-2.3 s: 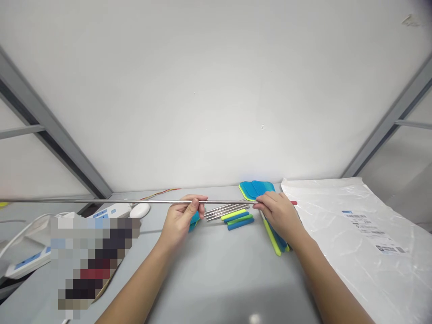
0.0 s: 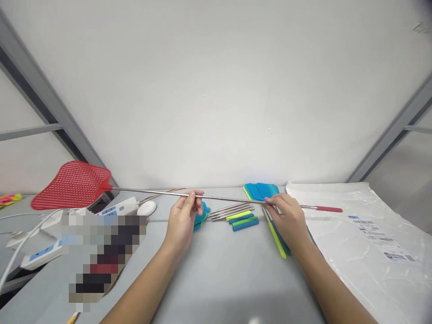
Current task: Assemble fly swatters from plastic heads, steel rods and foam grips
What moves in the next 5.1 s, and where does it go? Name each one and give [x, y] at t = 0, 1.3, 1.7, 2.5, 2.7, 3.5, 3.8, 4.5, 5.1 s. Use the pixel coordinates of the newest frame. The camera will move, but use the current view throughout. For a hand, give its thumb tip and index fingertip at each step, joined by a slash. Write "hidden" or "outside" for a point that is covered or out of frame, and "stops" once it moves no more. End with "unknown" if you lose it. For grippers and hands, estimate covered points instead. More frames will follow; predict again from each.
red fly swatter: [187, 195] [222, 195] [238, 198] [252, 197] [254, 202] [234, 204] [227, 203] [232, 216] [232, 216]
left hand: [195, 193]/[203, 194] [159, 186]/[173, 188] [185, 191]/[196, 190] [183, 193]/[190, 196] [203, 200]/[209, 204] [188, 196]/[198, 194] [182, 194]/[190, 195] [206, 203]/[215, 205] [210, 205]/[220, 209]
right hand: [268, 203]/[265, 203] [275, 200]/[272, 198] [273, 200]/[271, 199] [277, 200]/[274, 199] [267, 204]/[265, 203] [257, 210]/[256, 207] [258, 210]/[256, 208] [246, 221]/[244, 221] [240, 222]/[240, 222]

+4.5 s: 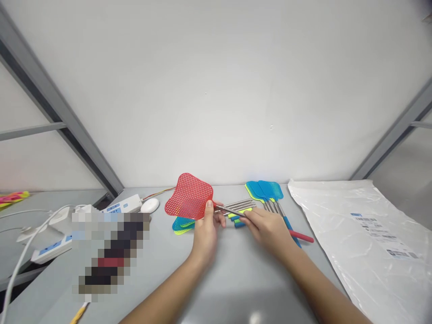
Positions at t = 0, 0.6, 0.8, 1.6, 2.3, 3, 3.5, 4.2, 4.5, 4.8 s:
red fly swatter: [234, 212] [233, 213] [226, 208] [208, 205] [208, 205] [219, 211] [221, 209] [215, 208] stops
left hand: [209, 200]/[217, 202] [212, 202]/[222, 205] [198, 196]/[208, 199] [170, 187]/[181, 189] [173, 190]/[186, 196] [208, 201]/[219, 211] [213, 202]/[222, 214] [210, 200]/[223, 201] [207, 200]/[224, 199] [207, 199]/[224, 197]
right hand: [248, 217]/[246, 218] [242, 218]/[242, 219] [245, 217]/[246, 216] [246, 221]/[250, 225] [248, 220]/[253, 225] [238, 223]/[238, 223] [242, 222]/[241, 221] [239, 225]/[237, 221] stops

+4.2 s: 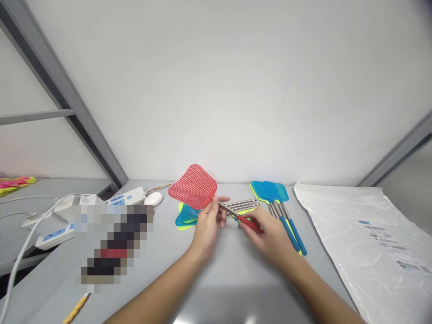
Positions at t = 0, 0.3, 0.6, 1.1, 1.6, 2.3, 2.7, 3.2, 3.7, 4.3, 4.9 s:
red fly swatter: [221, 205] [223, 205] [223, 203] [208, 199] [245, 198] [286, 205] [285, 208] [282, 209] [285, 213] stops
steel rod: hidden hidden hidden hidden hidden hidden hidden [236, 204] [236, 204] [230, 203] [251, 178]
left hand: [217, 197]/[229, 199] [214, 196]/[231, 197] [214, 196]/[230, 195] [211, 194]/[223, 199] [233, 207]/[248, 215] [246, 224]/[249, 223] [218, 205]/[219, 204] [219, 211]/[221, 208] [224, 215]/[227, 211] [235, 223]/[234, 214] [236, 218]/[238, 204]
right hand: [245, 225]/[243, 221] [246, 226]/[243, 222] [245, 225]/[241, 222] [240, 222]/[237, 220] [271, 226]/[269, 219] [293, 220]/[289, 220] [292, 222]/[288, 219] [286, 225]/[289, 219] [244, 197]/[244, 201] [238, 198]/[236, 202] [249, 184]/[248, 182]

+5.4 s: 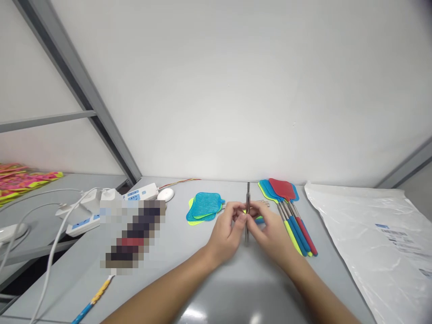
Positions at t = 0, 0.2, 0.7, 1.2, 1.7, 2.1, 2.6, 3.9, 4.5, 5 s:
steel rod: [248, 212] [238, 207] [228, 204] [251, 213] [246, 210] [232, 223] [233, 226] [241, 215] [246, 220] [236, 214]
blue foam grip: [260, 222] [260, 222] [260, 222] [260, 222] [260, 222] [258, 220] [258, 222] [262, 214] [257, 219] [262, 213]
right hand: [249, 217]/[244, 208] [244, 223]/[237, 214] [247, 219]/[243, 219] unknown

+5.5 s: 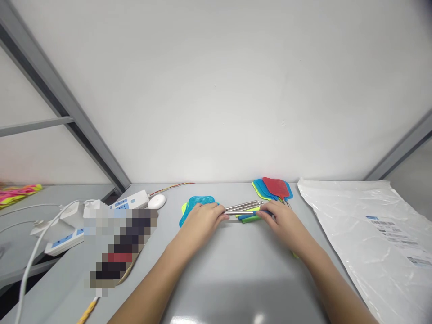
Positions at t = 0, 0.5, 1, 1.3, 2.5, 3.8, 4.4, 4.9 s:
steel rod: [229, 214] [232, 215] [223, 204] [222, 204] [231, 208] [222, 205] [215, 204] [225, 213]
blue foam grip: [265, 213] [264, 214] [252, 208] [250, 205] [259, 210] [246, 207] [238, 212] [248, 219]
left hand: [228, 215]/[224, 218] [231, 216]/[225, 221] [215, 205]/[211, 209] [213, 205]/[210, 209] [225, 210]/[222, 215] [221, 205]/[220, 210] [211, 204]/[211, 205] [219, 211]/[218, 213]
right hand: [260, 210]/[261, 216] [260, 212]/[261, 217] [260, 209]/[257, 205] [261, 204]/[262, 206] [265, 202]/[275, 217] [261, 206]/[268, 221] [255, 214]/[266, 229] [247, 222]/[254, 230]

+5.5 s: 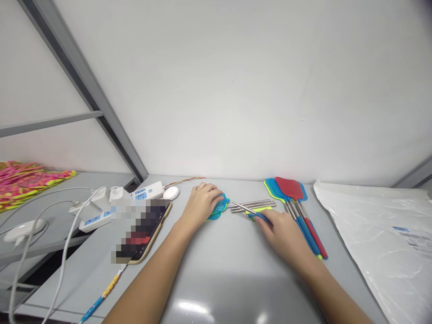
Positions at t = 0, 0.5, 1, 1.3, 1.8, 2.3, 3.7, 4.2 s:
steel rod: [244, 208] [246, 209] [248, 207] [250, 205] [245, 208] [247, 209] [256, 208] [258, 205]
blue foam grip: [265, 219] [266, 220] [267, 218] [269, 216] [265, 219] [266, 220] [271, 218] [274, 216]
blue plastic swatter head: [217, 204] [215, 200] [215, 201] [214, 201] [197, 184] [213, 185] [236, 193] [235, 187]
left hand: [222, 198]/[224, 196] [231, 209]/[228, 192] [226, 207]/[226, 198] [218, 201]/[223, 194] [212, 194]/[219, 187] [231, 205]/[235, 204] [237, 205]/[236, 199] [226, 194]/[231, 192]
right hand: [259, 217]/[261, 225] [260, 218]/[260, 222] [262, 216]/[260, 218] [262, 214]/[260, 218] [258, 217]/[258, 222] [260, 217]/[259, 219] [266, 216]/[268, 222] [269, 213]/[272, 220]

